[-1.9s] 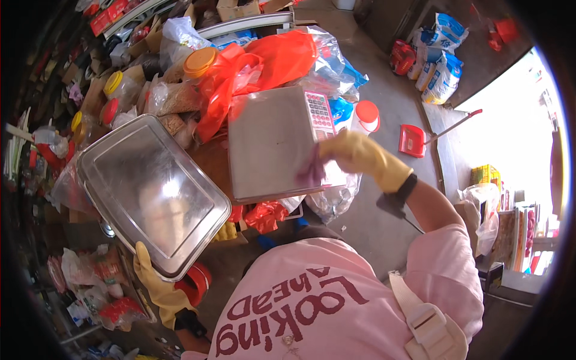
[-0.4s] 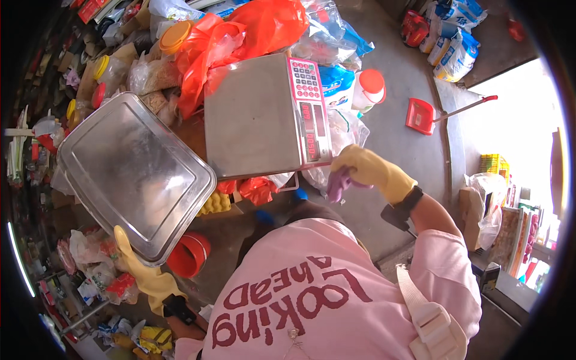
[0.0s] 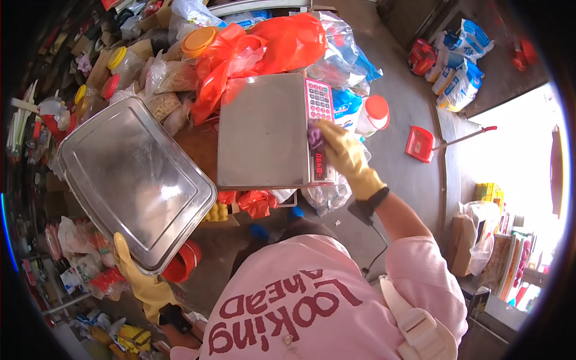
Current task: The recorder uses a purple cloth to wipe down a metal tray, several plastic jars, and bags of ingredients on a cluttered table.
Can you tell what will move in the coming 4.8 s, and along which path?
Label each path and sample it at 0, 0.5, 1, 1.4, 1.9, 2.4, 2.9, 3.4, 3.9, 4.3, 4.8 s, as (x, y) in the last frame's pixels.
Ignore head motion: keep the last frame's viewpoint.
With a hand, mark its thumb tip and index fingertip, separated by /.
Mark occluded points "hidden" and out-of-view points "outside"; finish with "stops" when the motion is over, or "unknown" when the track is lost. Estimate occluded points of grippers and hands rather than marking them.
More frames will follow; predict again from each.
rectangular metal tray: (137, 184) (134, 198) (121, 204) (127, 227) (127, 229) (132, 237) (127, 224) (105, 235) (107, 217) (153, 146) (230, 182)
purple cloth: (316, 138) (337, 126) (241, 173) (219, 131) (199, 174) (202, 133) (197, 178) (185, 178) (180, 157) stops
left hand: (117, 237)/(119, 222) (119, 249)/(126, 233) (113, 248)/(117, 234) (125, 261)/(131, 253) (127, 261)/(133, 251) (135, 273)/(143, 270) (122, 264)/(128, 258) (107, 269)/(113, 265) (112, 260)/(117, 255) (138, 200)/(150, 187) (144, 140)/(183, 134)
right hand: (330, 143)/(319, 123) (340, 130)/(338, 120) (272, 161)/(254, 152) (242, 145)/(240, 139) (213, 176)/(201, 164) (215, 137)/(212, 127) (219, 191)/(206, 179) (200, 172)/(195, 169) (169, 193)/(164, 176) (219, 156)/(216, 137) (326, 163)/(316, 156)

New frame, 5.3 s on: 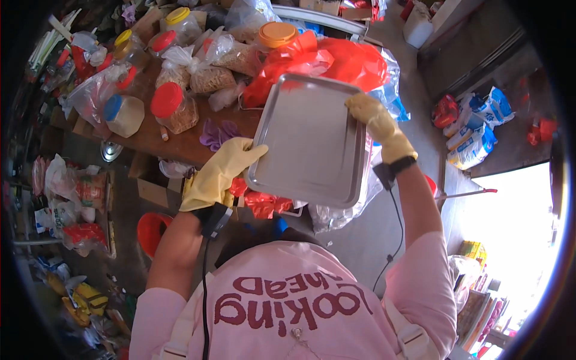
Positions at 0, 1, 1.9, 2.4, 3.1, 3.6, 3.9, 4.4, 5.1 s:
rectangular metal tray: (311, 141) (308, 128) stops
purple cloth: (219, 134) (219, 134) (165, 119) (180, 133) (177, 132) (192, 125) (194, 118) (182, 127) (176, 148)
clear jar with red lid and dried food: (175, 108) (175, 108) (186, 108) (185, 109) (178, 104) (175, 106) (177, 109) (176, 110) (197, 106)
left hand: (265, 147)/(264, 155) (170, 141)/(149, 124) (196, 130)/(177, 96) (196, 127)/(174, 97) (187, 123)/(178, 88) (185, 122)/(179, 91) (189, 124)/(176, 94) (191, 119)/(193, 93) (202, 114)/(199, 102)
right hand: (355, 116)/(351, 111) (253, 150)/(256, 148) (170, 115)/(169, 106) (192, 114)/(190, 105) (183, 113)/(184, 102) (180, 91)/(183, 90) (182, 91)/(186, 91) (173, 103)/(175, 100) (185, 124)/(186, 121)

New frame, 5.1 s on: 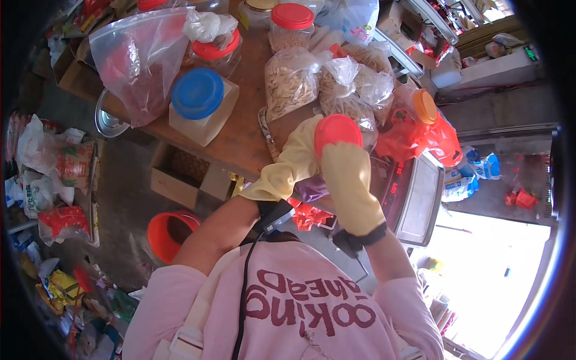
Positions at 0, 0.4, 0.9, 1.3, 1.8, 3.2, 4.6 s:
purple cloth: (311, 188) (306, 189) (327, 181) (335, 179) (332, 179) (337, 180) (359, 158)
clear jar with red lid and dried food: (337, 139) (336, 136) (336, 143) (330, 143) (325, 142) (340, 142) (338, 141)
left hand: (338, 150)/(333, 130) (338, 152)/(327, 129) (338, 155)/(325, 126) (338, 157)/(332, 128) (335, 155)/(332, 119) (352, 160)/(341, 127) (349, 157)/(318, 119)
right hand: (332, 165)/(333, 160) (325, 167)/(323, 155) (361, 141)/(356, 137) (340, 121)/(342, 120) (328, 123)/(327, 118) (354, 149)/(352, 141) (350, 130)/(344, 125)

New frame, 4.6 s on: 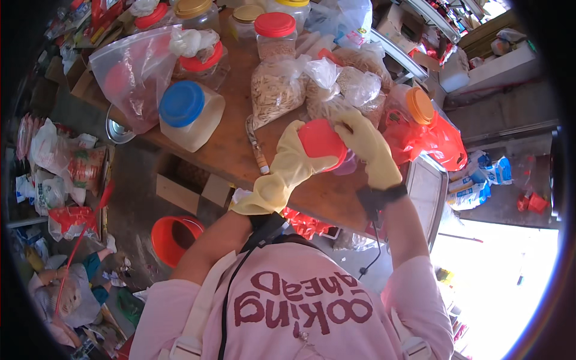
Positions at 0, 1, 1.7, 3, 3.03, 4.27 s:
purple cloth: (345, 162) (330, 168) (314, 134) (339, 159) (337, 154) (288, 173)
clear jar with red lid and dried food: (322, 145) (312, 144) (319, 157) (285, 143) (291, 146) (280, 131)
left hand: (333, 161)/(303, 124) (318, 171)/(301, 120) (325, 180)/(320, 127) (270, 136)/(268, 116) (275, 139)/(275, 118) (264, 126)/(266, 108)
right hand: (334, 133)/(328, 129) (323, 118)/(319, 117) (332, 134)/(324, 125) (351, 181)/(354, 163) (348, 178)/(353, 159) (295, 175)/(296, 161)

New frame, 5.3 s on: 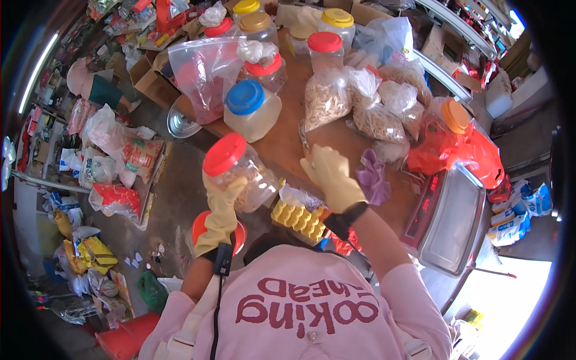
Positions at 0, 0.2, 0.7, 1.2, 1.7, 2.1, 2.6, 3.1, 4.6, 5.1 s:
clear jar with red lid and dried food: (240, 174) (244, 170) (288, 161) (311, 144) (308, 133) (300, 136) (311, 143) outside (286, 27) (286, 27)
small clear jar with gold lid and yellow label: (301, 40) (301, 40) (301, 40) (301, 40) (301, 40) (301, 40) (301, 40) (301, 40) (289, 17) (311, 113)
small knife with curved blade: (305, 144) (306, 138) (315, 150) (326, 165) (338, 182) stops
left hand: (243, 181)/(215, 159) (247, 181)/(218, 151) (287, 182)/(277, 133) (300, 166)/(294, 123) (231, 153)/(241, 152) (236, 137)/(237, 127) (222, 146)/(228, 143) (247, 154)/(251, 135) (242, 159)/(245, 137) (234, 162)/(230, 149)
right hand: (309, 160)/(320, 155) (311, 157)/(314, 149) (310, 186)/(320, 142) (302, 164)/(316, 117) (311, 148)/(320, 112) (303, 157)/(306, 110) (313, 159)/(306, 116) outside (298, 24)/(294, 1) (326, 127)/(326, 84)

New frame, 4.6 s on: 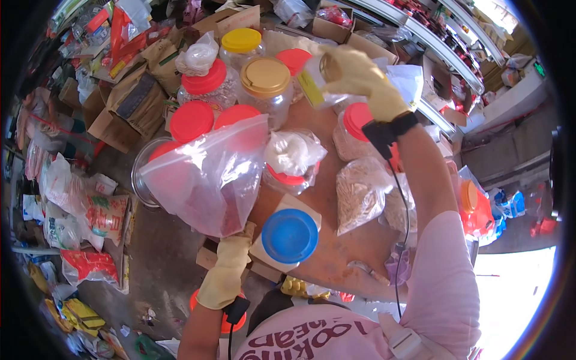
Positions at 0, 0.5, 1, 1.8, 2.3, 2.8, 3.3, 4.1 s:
purple cloth: (399, 265) (399, 265) (399, 265) (408, 259) (378, 255) (356, 260) (365, 258) (367, 258)
small clear jar with gold lid and yellow label: (322, 79) (376, 255) (354, 269) (345, 266) (369, 269) (358, 274) stops
left hand: (249, 255)/(248, 229) (248, 269)/(238, 254) (339, 287)/(327, 235) (342, 284)/(321, 241) (354, 284)/(357, 247) (350, 279)/(352, 248) (352, 289)/(345, 250) (345, 281)/(358, 250)
right hand: (327, 87)/(322, 48) (386, 262)/(388, 211) (366, 260)/(375, 233) (403, 261)/(410, 248) (378, 247)/(373, 241) (358, 248)/(353, 242) (365, 253)/(361, 242) (362, 241)/(360, 235)

